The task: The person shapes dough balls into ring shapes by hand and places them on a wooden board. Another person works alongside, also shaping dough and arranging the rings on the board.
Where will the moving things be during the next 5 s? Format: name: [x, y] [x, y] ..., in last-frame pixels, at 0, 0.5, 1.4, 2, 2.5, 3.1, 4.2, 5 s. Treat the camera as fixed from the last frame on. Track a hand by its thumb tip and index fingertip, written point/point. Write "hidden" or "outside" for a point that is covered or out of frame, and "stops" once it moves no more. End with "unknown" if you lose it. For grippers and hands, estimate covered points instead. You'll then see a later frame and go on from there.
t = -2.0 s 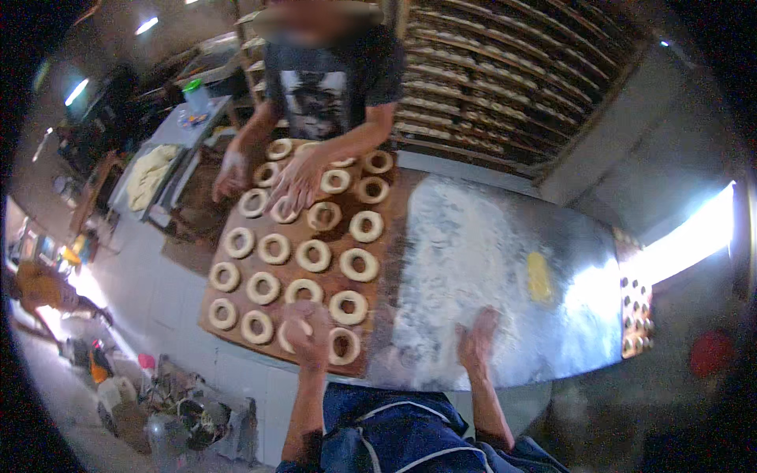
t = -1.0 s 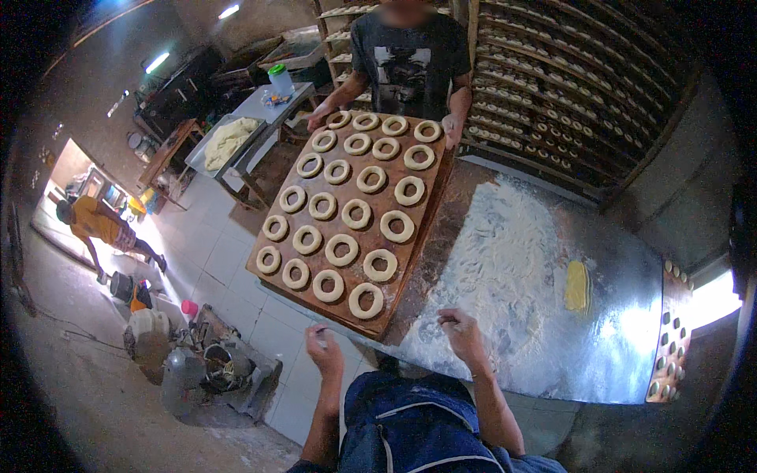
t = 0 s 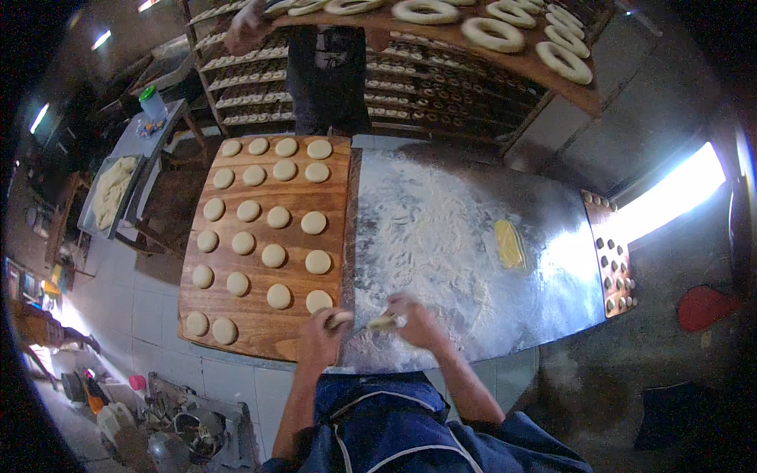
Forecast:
pale dough piece: [338, 319] [426, 275] [458, 302] [423, 319] [369, 331] [315, 333] [313, 342] [313, 342]
pale dough piece: [381, 322] [437, 267] [447, 304] [415, 287] stops
pale dough piece: [279, 297] [279, 297] [279, 297] [279, 297] [279, 297] [279, 297] [383, 302] [450, 307]
pale dough piece: [319, 303] [319, 303] [319, 303] [319, 303] [319, 303] [319, 303] [444, 295] [469, 301]
left hand: [349, 324]/[342, 315] [432, 284]/[420, 269] [444, 295]/[435, 288] [407, 298]/[408, 312] [339, 313]/[349, 324] [293, 326]/[292, 332] [389, 311]/[375, 294] [449, 316]/[440, 297]
right hand: [387, 324]/[387, 313] [438, 268]/[446, 259] [453, 284]/[439, 308] [430, 303]/[419, 317] [377, 324]/[376, 329] [324, 348]/[333, 323] [442, 295]/[449, 289] [469, 307]/[451, 290]

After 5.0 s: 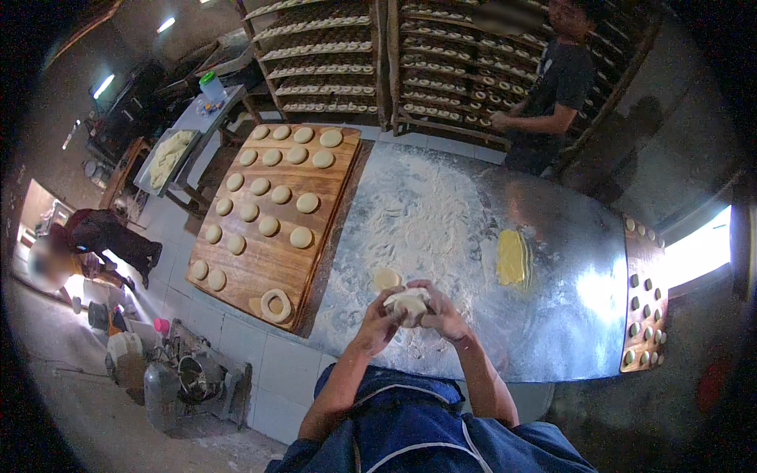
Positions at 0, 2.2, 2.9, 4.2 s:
pale dough piece: [387, 279] [387, 279] [387, 279] [419, 302]
pale dough piece: [402, 305] [291, 307] [300, 266] [293, 263]
pale dough piece: [416, 303] [397, 314] stops
left hand: [407, 316]/[406, 294] [292, 288]/[294, 297] [298, 262]/[292, 255] [414, 307]/[415, 288]
right hand: [422, 310]/[413, 289] [300, 302]/[303, 310] [357, 311]/[376, 288] [446, 286]/[429, 288]

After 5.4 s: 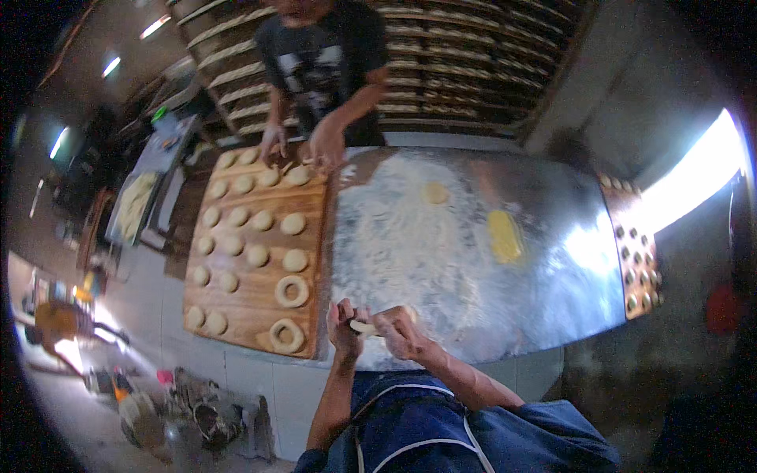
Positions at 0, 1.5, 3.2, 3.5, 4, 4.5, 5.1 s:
pale dough piece: [365, 328] [252, 333] stops
pale dough piece: [216, 323] [226, 326] [413, 292] [372, 307] [312, 322] [282, 317] [264, 294]
pale dough piece: [228, 281] [247, 306] [375, 281] stops
left hand: [340, 310]/[349, 321] [227, 329]/[218, 326] [404, 291]/[402, 290] [343, 295]/[356, 298] [293, 303]/[305, 312] [277, 303]/[277, 310] [257, 290]/[250, 285]
right hand: [368, 319]/[381, 335] [256, 310]/[253, 302] [420, 277]/[412, 302] [386, 284]/[375, 304] [303, 308]/[315, 328] [272, 302]/[281, 321] [371, 294]/[380, 272]

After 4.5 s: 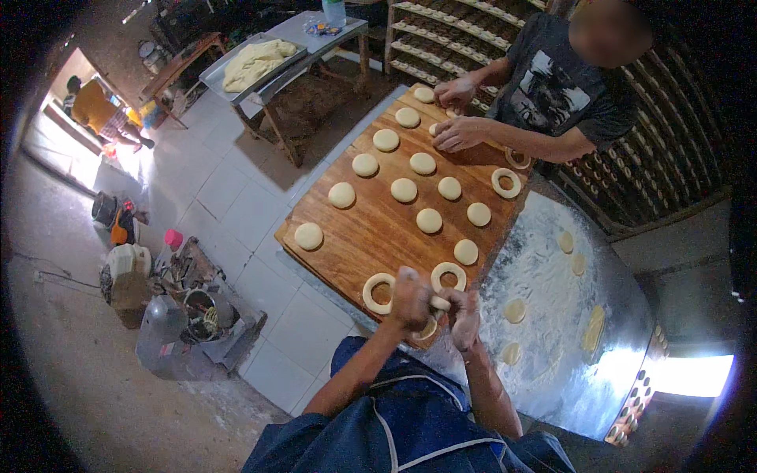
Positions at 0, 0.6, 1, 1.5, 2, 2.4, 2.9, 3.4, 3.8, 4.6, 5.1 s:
pale dough piece: [440, 303] [404, 255] stops
pale dough piece: [515, 311] [515, 311] [512, 316] [537, 345] [536, 358] [524, 354] [483, 334] [434, 314] [396, 309] [342, 265] [351, 267]
left hand: [435, 283]/[423, 286] [400, 246]/[394, 237] [487, 304]/[482, 293] [539, 347]/[538, 338] [532, 350]/[527, 344] [519, 333]/[511, 339] [475, 312]/[471, 322] [414, 291]/[422, 296] [383, 287]/[382, 296] [333, 258]/[325, 254] [512, 349]/[511, 341]
right hand: [461, 292]/[440, 308] [505, 320]/[520, 305] [513, 319]/[522, 316] [533, 356]/[548, 334] [558, 341]/[533, 351] [549, 337]/[518, 345] [479, 338]/[487, 322] [453, 306]/[437, 307] [392, 305]/[397, 315] [522, 344]/[534, 337] [515, 355]/[524, 349]

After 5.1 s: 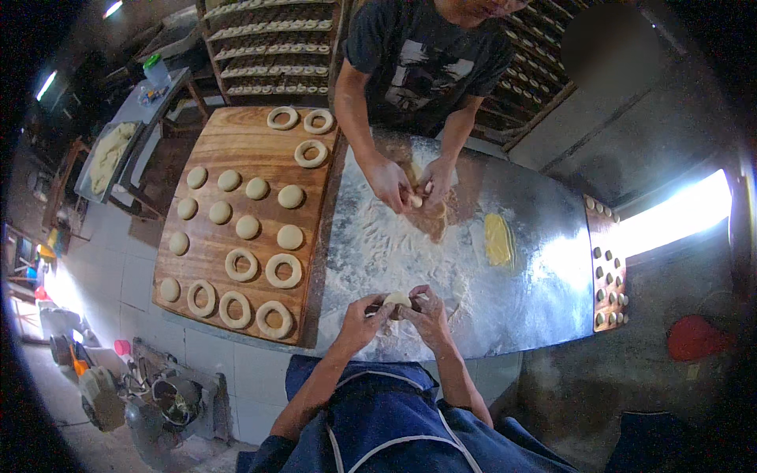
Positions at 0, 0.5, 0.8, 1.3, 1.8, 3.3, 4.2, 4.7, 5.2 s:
pale dough piece: [397, 302] [401, 300] [391, 307] [420, 304] [421, 308] [412, 309] [349, 311] [267, 302] [215, 257]
left hand: [388, 306]/[386, 298] [391, 302]/[383, 294] [381, 314]/[374, 309] [417, 309]/[416, 304] [427, 311]/[420, 302] [400, 292]/[402, 304] [345, 298]/[342, 304] [238, 283]/[249, 287] [196, 256]/[193, 260]
right hand: [401, 310]/[411, 298] [411, 314]/[415, 283] [407, 305]/[409, 293] [432, 309]/[432, 288] [431, 313]/[431, 288] [431, 287]/[404, 306] [352, 303]/[353, 320] [266, 305]/[277, 306] [227, 249]/[227, 219]

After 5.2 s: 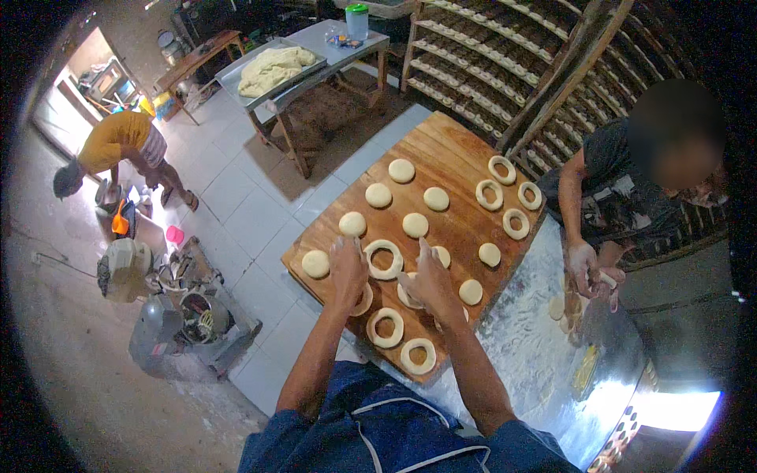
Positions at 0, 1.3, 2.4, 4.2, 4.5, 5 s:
pale dough piece: [315, 264] [502, 376] [497, 368] stops
pale dough piece: [352, 223] [536, 353] [546, 397] [373, 327] [326, 297] [323, 264]
left hand: [364, 248]/[357, 248] [495, 383]/[505, 366] [545, 387]/[543, 378] [365, 302]/[364, 311] [301, 269]/[310, 282] [315, 255]/[307, 248]
right hand: [406, 264]/[422, 236] [528, 353]/[534, 350] [559, 383]/[542, 385] [371, 320]/[372, 322] [324, 290]/[330, 283] [434, 333]/[441, 318]

